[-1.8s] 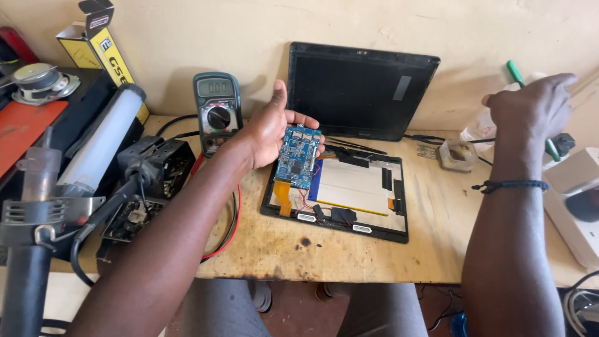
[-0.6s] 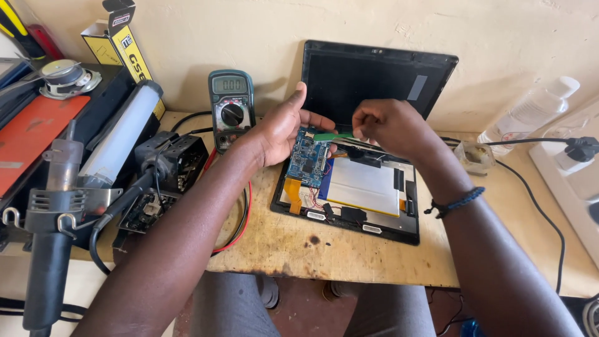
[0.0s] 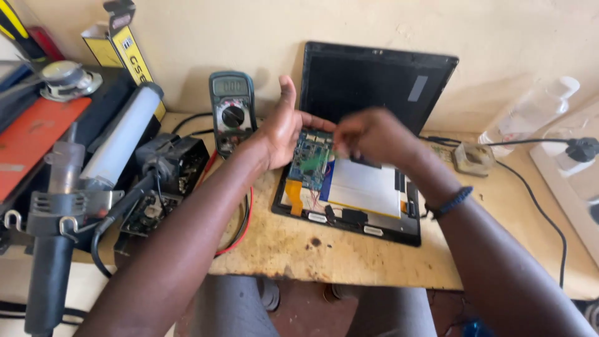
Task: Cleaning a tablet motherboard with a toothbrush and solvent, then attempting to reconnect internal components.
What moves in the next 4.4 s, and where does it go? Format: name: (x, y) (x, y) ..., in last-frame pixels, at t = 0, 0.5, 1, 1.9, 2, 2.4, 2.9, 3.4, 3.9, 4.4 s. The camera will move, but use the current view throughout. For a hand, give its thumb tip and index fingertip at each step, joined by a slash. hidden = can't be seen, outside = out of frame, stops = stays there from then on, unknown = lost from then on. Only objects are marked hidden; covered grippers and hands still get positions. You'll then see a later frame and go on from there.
green toothbrush: (339, 150) (328, 158) (329, 155) (343, 165) (344, 158) (339, 168) (345, 161) (346, 153) (342, 139) (347, 115)
left hand: (275, 79)/(333, 127) (274, 78)/(337, 129) (276, 78)/(334, 131) (282, 79)/(338, 138) (281, 79)/(339, 135) (281, 80)/(337, 135) (277, 79)/(342, 136) (278, 78)/(342, 135) (277, 74)/(340, 126) (282, 73)/(338, 118)
right hand: (346, 145)/(335, 147) (324, 151)/(323, 154) (328, 150)/(325, 153) (342, 153)/(336, 156) (341, 144)/(339, 151) (338, 157)/(336, 162) (342, 158)/(339, 157) (345, 144)/(340, 146) (349, 130)/(347, 136) (327, 142)/(325, 127)

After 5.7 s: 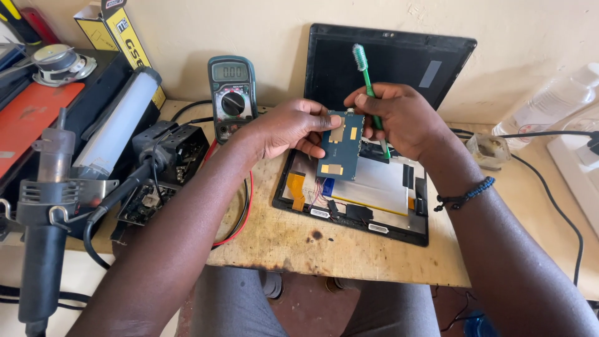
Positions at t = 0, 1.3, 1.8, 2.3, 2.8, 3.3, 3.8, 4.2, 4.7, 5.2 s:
green toothbrush: (372, 97) (356, 121) (347, 135) (354, 128) (375, 126) (390, 122) (387, 128) (383, 128) (378, 128) (383, 114)
blue tablet motherboard: (341, 145) (307, 152) (302, 154) (303, 156) (304, 162) stops
narrow orange ribbon cable: hidden (340, 149) (330, 155) (342, 146) (356, 143) (354, 139) (351, 141) (349, 140) (346, 138) (342, 136)
left hand: (345, 120)/(339, 126) (314, 98)/(315, 111) (311, 109)/(315, 116) (318, 117)/(323, 112) (360, 153)/(361, 146) (352, 143)/(355, 142) (350, 141)/(352, 136) (348, 148)/(351, 138) (349, 148)/(353, 131) (346, 142)/(352, 127)
right hand: (358, 102)/(348, 102) (347, 133)/(341, 131) (335, 147)/(323, 142) (342, 146)/(335, 136) (361, 146)/(355, 138) (386, 122)/(379, 126) (383, 128)/(372, 124) (382, 130)/(371, 128) (373, 132)/(365, 133) (377, 122)/(369, 112)

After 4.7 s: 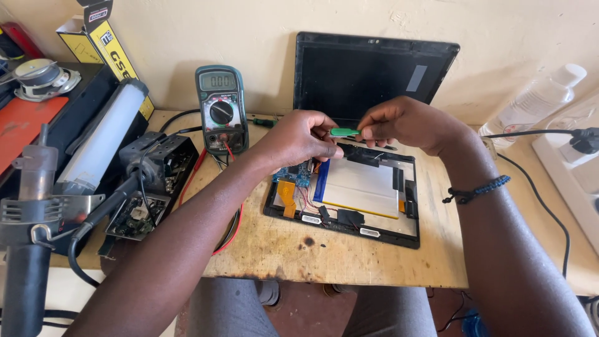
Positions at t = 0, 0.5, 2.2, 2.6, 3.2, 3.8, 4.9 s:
green toothbrush: (367, 132) (370, 118) (289, 126) (291, 131) (289, 141) (288, 148) (290, 153)
clear solvent bottle with white cap: (532, 104) (532, 104) hidden (465, 73) (384, 99) (402, 94) (386, 85)
narrow orange ribbon cable: (335, 143) (332, 141) hidden (327, 155) stops
left hand: (338, 153)/(342, 136) (336, 147)/(341, 131) (308, 98)/(312, 98) (305, 112)/(309, 107) (316, 127)/(323, 118) (317, 138)/(326, 128) (323, 146)/(332, 135)
right hand: (362, 136)/(354, 137) (365, 127)/(357, 117) unknown

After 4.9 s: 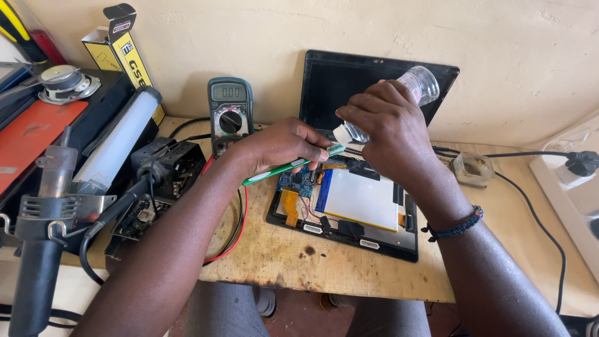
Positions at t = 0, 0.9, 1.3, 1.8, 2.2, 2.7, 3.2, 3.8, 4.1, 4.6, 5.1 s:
right hand: (370, 120)/(340, 107) (384, 135)/(343, 108) (385, 136)/(344, 106) (383, 136)/(343, 106) stops

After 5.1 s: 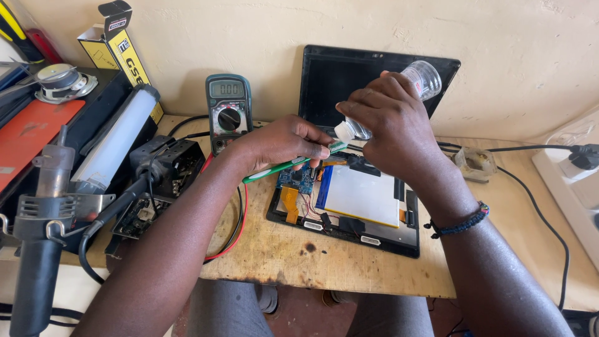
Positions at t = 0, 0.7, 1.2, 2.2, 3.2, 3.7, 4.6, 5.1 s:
green toothbrush: (296, 162) (296, 162) (296, 162) (296, 162) (296, 161) (295, 160) (298, 161) (329, 134)
clear solvent bottle with white cap: (389, 100) (387, 100) (389, 101) (390, 99) (401, 94) (528, 81) (519, 125) (528, 123)
left hand: (328, 155)/(339, 144) (328, 155)/(339, 145) (327, 157)/(338, 146) (329, 156)/(339, 146) (327, 154)/(337, 153) (324, 152)/(336, 151) (327, 153)/(337, 152) (331, 110)/(321, 109)
right hand: (380, 133)/(338, 106) (375, 132)/(336, 108) (374, 131)/(337, 108) (378, 130)/(337, 107) (383, 112)/(385, 61) (526, 72)/(564, 46) (562, 63)/(568, 89) (335, 137)/(332, 123)

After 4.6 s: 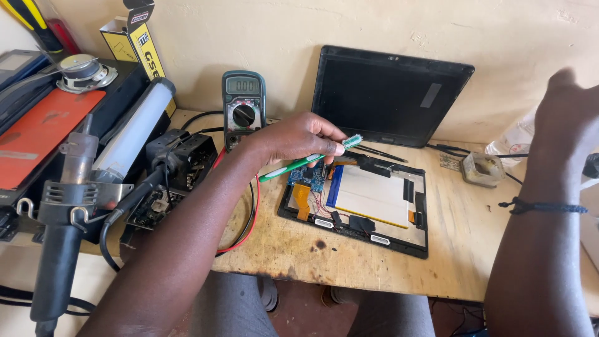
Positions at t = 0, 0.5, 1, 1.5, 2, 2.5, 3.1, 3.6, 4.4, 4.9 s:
green toothbrush: (312, 158) (345, 132) (387, 119) (386, 144) (388, 143) (386, 142) (377, 149) (373, 149) (389, 130) (389, 137)
clear solvent bottle with white cap: (529, 131) (541, 128) stops
narrow orange ribbon cable: (341, 163) (341, 163) (341, 163) (341, 163) (342, 163) (343, 158) (343, 159) (342, 158) (348, 156) (352, 152)
left hand: (341, 151)/(350, 150) (348, 108)/(338, 108) (330, 156)/(332, 148) (329, 168)/(333, 165) (332, 153)/(339, 151) (332, 144)/(342, 142) (330, 146)/(344, 139) (330, 145)/(344, 138) (341, 152)/(354, 136) (353, 156)/(355, 138)
right hand: (573, 72)/(578, 97) (351, 135)/(348, 122) (382, 128)/(380, 118) (389, 153)/(383, 144) (384, 151)/(380, 141) (383, 151)/(379, 140) (375, 156)/(371, 145) (372, 154)/(365, 146) (385, 140)/(384, 127) (383, 148)/(383, 135)

